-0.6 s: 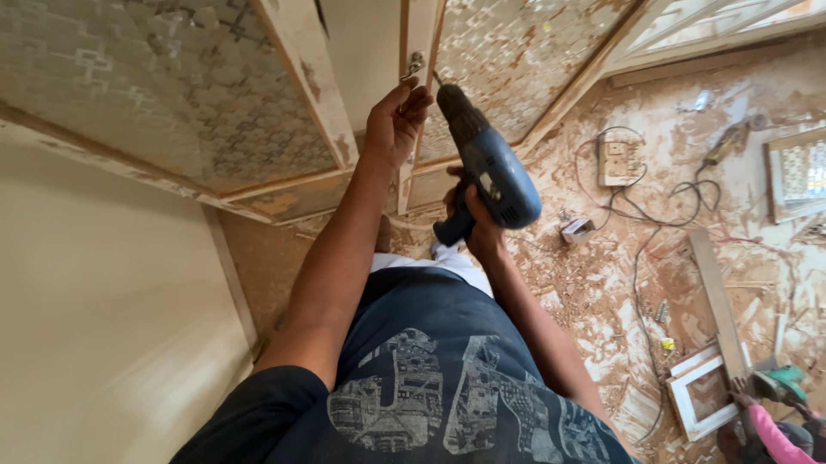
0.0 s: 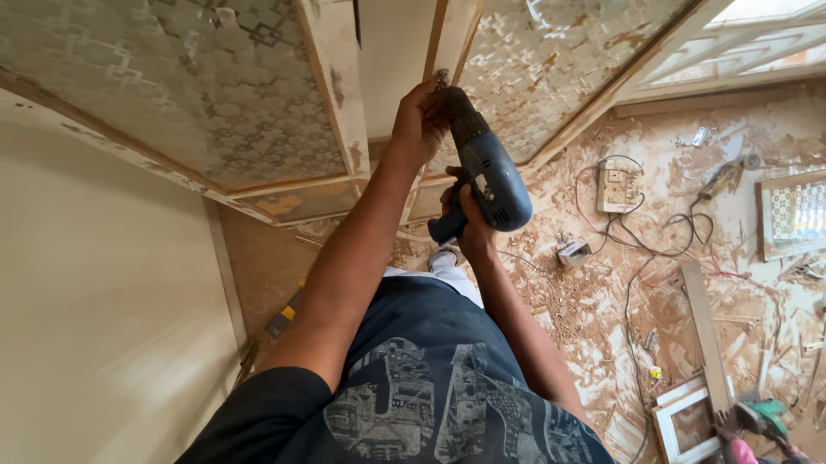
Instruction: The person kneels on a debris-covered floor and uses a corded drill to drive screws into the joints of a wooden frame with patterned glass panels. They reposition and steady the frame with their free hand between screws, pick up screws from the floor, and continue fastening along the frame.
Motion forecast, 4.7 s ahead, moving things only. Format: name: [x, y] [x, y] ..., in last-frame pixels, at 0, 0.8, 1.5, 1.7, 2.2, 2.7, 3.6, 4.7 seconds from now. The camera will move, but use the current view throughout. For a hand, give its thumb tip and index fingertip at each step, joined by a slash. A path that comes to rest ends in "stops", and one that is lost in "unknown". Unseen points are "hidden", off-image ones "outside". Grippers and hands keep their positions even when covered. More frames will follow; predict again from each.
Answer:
blue and black power drill: [487, 170] [496, 174] [498, 179] [499, 179] [496, 178] [473, 183] [481, 177] [515, 241]
left hand: [431, 77]/[444, 82] [446, 80]/[453, 82] [452, 89]/[460, 91] [451, 89]/[461, 90] [447, 89]/[456, 89] [435, 87]/[457, 93] [437, 86]/[455, 81] [438, 98]/[448, 97]
right hand: [464, 185]/[452, 171] [473, 189]/[459, 175] [476, 193]/[466, 177] [475, 193]/[464, 178] [465, 191]/[458, 179] [443, 197]/[474, 176] [449, 188]/[448, 178] [479, 259]/[484, 241]

